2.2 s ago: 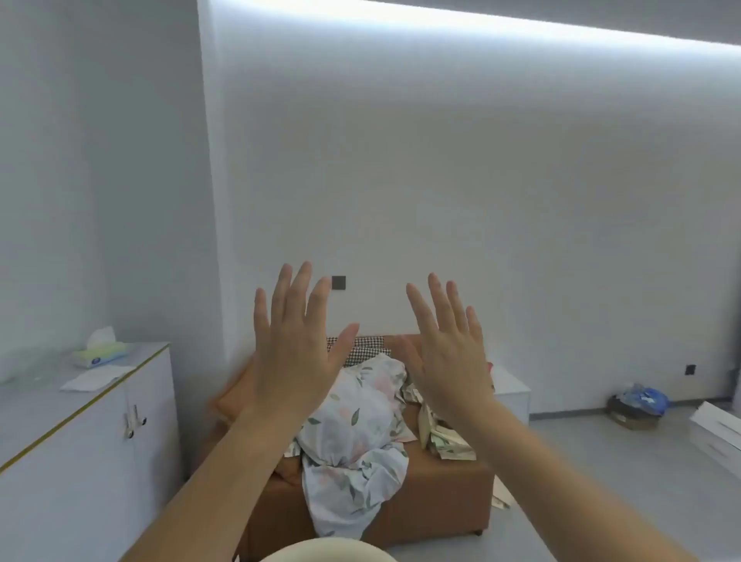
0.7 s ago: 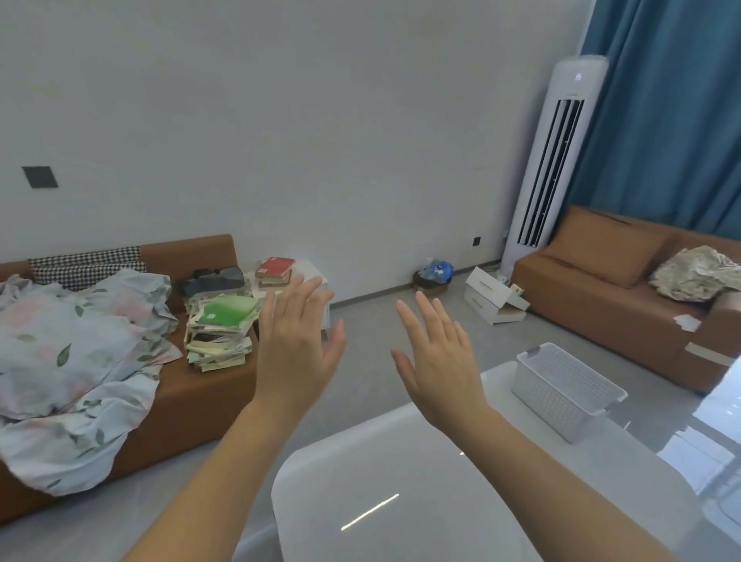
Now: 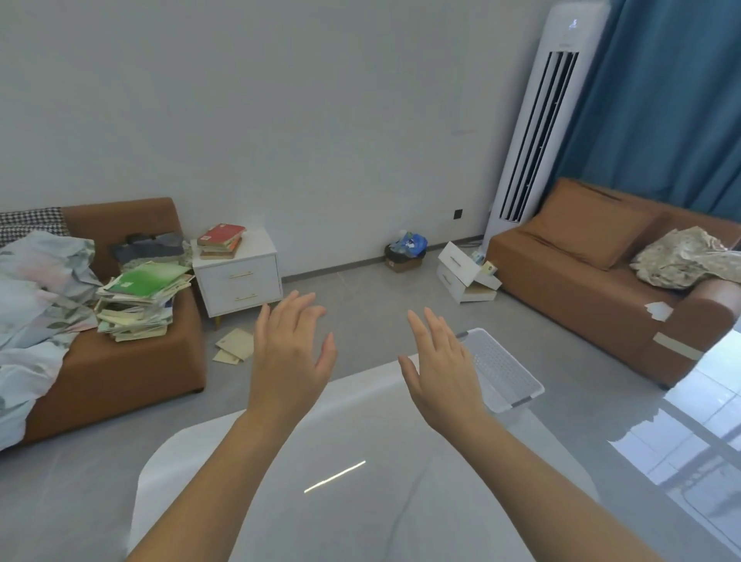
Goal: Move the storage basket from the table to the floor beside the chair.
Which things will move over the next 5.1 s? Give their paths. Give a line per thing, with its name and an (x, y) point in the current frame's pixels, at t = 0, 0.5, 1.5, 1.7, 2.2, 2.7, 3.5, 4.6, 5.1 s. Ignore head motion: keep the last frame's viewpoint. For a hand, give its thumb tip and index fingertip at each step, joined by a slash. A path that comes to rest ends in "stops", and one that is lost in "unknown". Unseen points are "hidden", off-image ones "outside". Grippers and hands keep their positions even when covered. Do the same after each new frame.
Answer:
white plastic storage basket: (500, 373) (500, 373) (494, 367) (508, 371) (490, 333) (402, 403) (63, 473) outside outside
left hand: (326, 334)/(322, 316) (451, 308)/(444, 304) (486, 386)/(480, 395) (478, 382)/(478, 380) (458, 366)/(459, 368) (355, 489)/(355, 494) outside outside outside
right hand: (402, 351)/(412, 308) (511, 330)/(512, 304) (533, 378)/(530, 376) (541, 372)/(545, 366) (537, 345)/(547, 335) (477, 408)/(495, 398) (186, 469)/(160, 465) outside outside

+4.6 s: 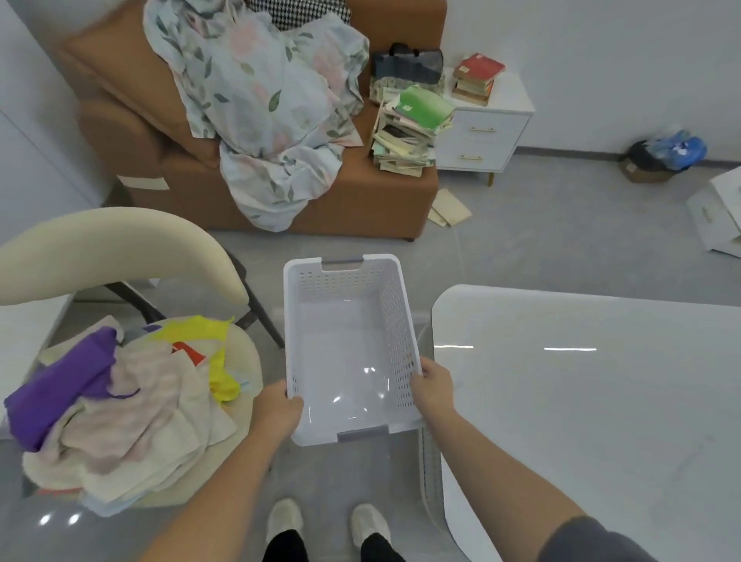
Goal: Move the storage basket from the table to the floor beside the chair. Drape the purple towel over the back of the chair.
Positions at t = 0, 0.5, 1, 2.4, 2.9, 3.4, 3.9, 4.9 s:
white plastic storage basket: (351, 348) (338, 381) (342, 396) stops
left hand: (295, 399)/(302, 390) (296, 408)/(300, 403) (307, 418)/(311, 414) (311, 377)/(307, 362) (164, 354)/(172, 339) (93, 366)/(87, 334) (146, 386)/(148, 359) (132, 393)/(141, 352)
right hand: (419, 383)/(405, 382) (381, 409)/(369, 403) (376, 421)/(367, 415) (350, 379)/(354, 364) (234, 356)/(237, 336) (132, 385)/(150, 340) (159, 385)/(166, 355) (159, 391)/(170, 357)

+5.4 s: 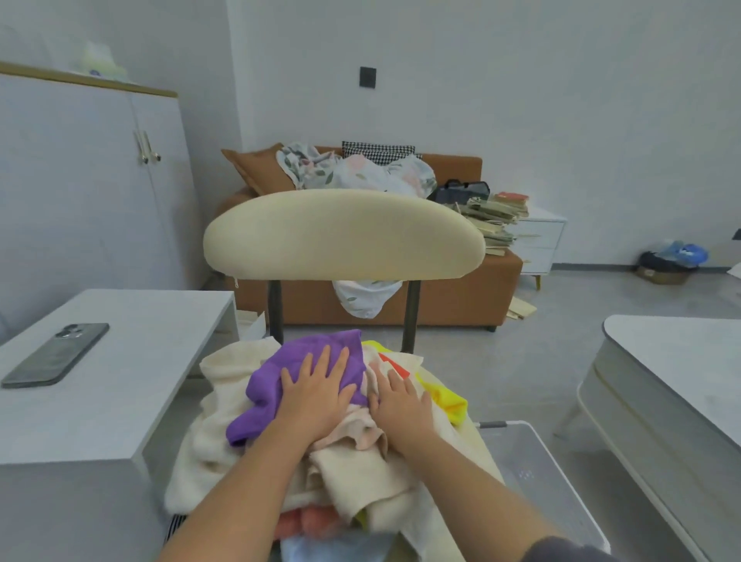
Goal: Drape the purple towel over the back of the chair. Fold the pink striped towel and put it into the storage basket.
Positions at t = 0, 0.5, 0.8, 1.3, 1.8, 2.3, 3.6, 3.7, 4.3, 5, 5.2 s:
purple towel: (289, 371) (289, 371) (289, 371) (289, 371) (289, 371) (320, 327) (391, 238) (389, 239) (387, 233) stops
pink striped towel: (353, 426) (353, 426) (353, 426) (353, 426) (353, 426) (353, 426) (353, 426) (353, 426) (353, 426) (348, 388) (337, 388)
left hand: (351, 380)/(342, 345) (342, 380)/(339, 348) (333, 389)/(325, 353) (344, 391)/(335, 354) (342, 381)/(336, 354) (336, 210)/(340, 211) (382, 201)/(366, 176) (383, 199)/(368, 179) (357, 324)/(360, 312) (341, 414)/(342, 404) (361, 466)/(355, 436)
right hand: (370, 382)/(375, 361) (366, 412)/(375, 383) (356, 409)/(356, 395) (368, 395)/(373, 364) (371, 403)/(371, 374) (363, 264)/(352, 275) (404, 203)/(411, 172) (404, 202)/(409, 180) (401, 318)/(394, 290) (388, 412)/(373, 391) (380, 418)/(367, 413)

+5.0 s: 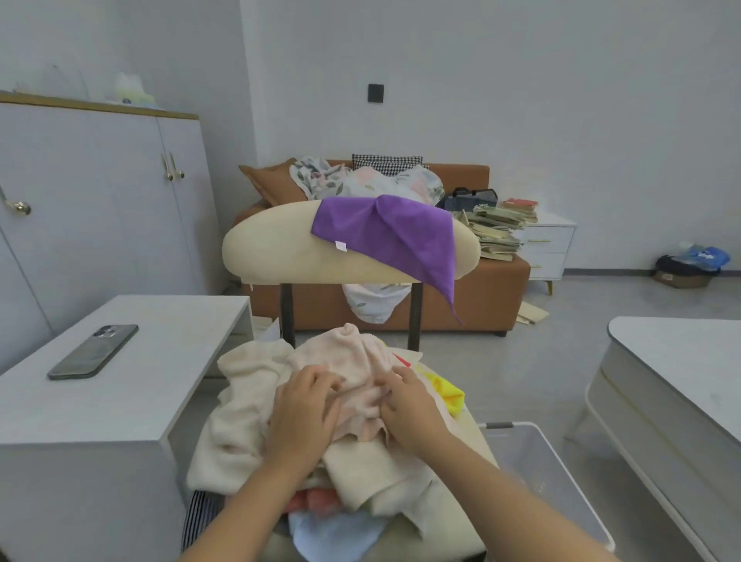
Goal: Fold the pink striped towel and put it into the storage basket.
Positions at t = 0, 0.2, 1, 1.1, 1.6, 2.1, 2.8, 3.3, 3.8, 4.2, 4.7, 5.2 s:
white plastic storage basket: (537, 481) (537, 481) (537, 481) (537, 481) (551, 491) (572, 545) (544, 527) stops
pink striped towel: (351, 380) (340, 380) (351, 379) (346, 382) (363, 387) (369, 387) (362, 387) (375, 408) (324, 340) (322, 290) (339, 208) (343, 244)
left hand: (342, 401)/(344, 392) (360, 447)/(355, 421) (468, 412)/(458, 418) (467, 427)/(462, 431) (462, 431)/(465, 432) (461, 428)/(462, 429) (469, 425)/(465, 423) (406, 319)/(412, 327) (334, 266)/(330, 256) (223, 148)/(222, 160) outside outside/(136, 5)
right hand: (387, 402)/(374, 384) (378, 406)/(367, 402) (523, 455)/(511, 445) (535, 494)/(526, 476) outside/(544, 550) outside outside/(547, 549) (402, 380)/(406, 354) (398, 255)/(379, 275) (465, 96)/(436, 120) outside outside/(540, 26)

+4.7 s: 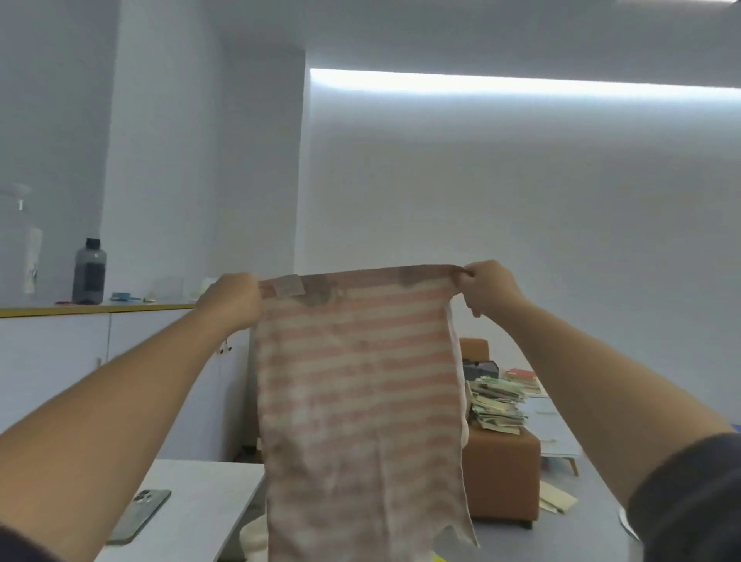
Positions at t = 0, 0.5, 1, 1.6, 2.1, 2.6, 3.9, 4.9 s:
pink striped towel: (361, 411) (362, 431) (364, 548) outside outside outside outside (381, 471)
left hand: (255, 300)/(253, 308) (266, 299)/(274, 309) (290, 436)/(304, 429) outside outside (283, 546)/(286, 526) outside (303, 382)/(303, 387)
right hand: (465, 275)/(463, 295) (468, 303)/(462, 318) (448, 431)/(443, 444) outside outside outside/(437, 544) (387, 543)/(355, 530) (475, 418)/(484, 423)

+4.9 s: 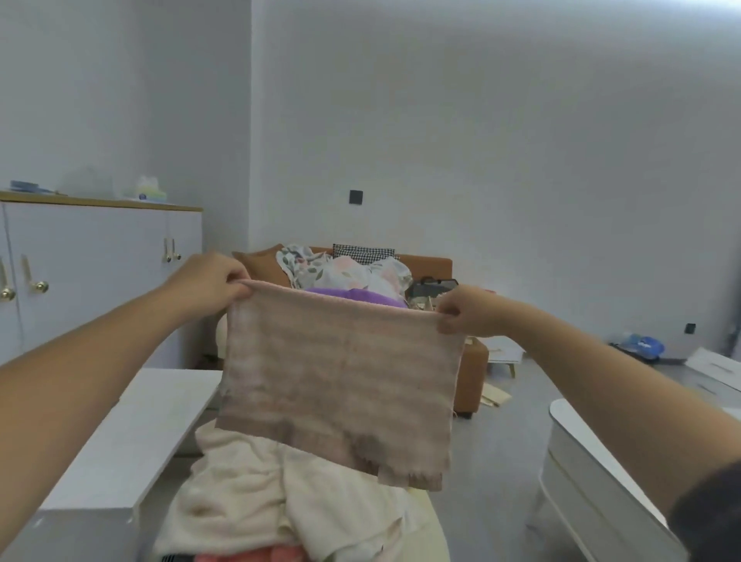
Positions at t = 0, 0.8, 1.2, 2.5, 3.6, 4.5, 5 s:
pink striped towel: (338, 377) (332, 358) (340, 409) (351, 424) (320, 480) (321, 479) (320, 488)
left hand: (250, 285)/(249, 290) (211, 278)/(224, 290) (271, 325)/(274, 320) (327, 382)/(332, 356) (301, 400)/(301, 408) (304, 454)/(283, 454) (293, 461)/(301, 452)
right hand: (440, 325)/(450, 330) (435, 297)/(434, 307) (415, 340)/(408, 338) (359, 342)/(352, 344) (364, 421)/(360, 419) (362, 458)/(357, 458) (353, 459)/(345, 451)

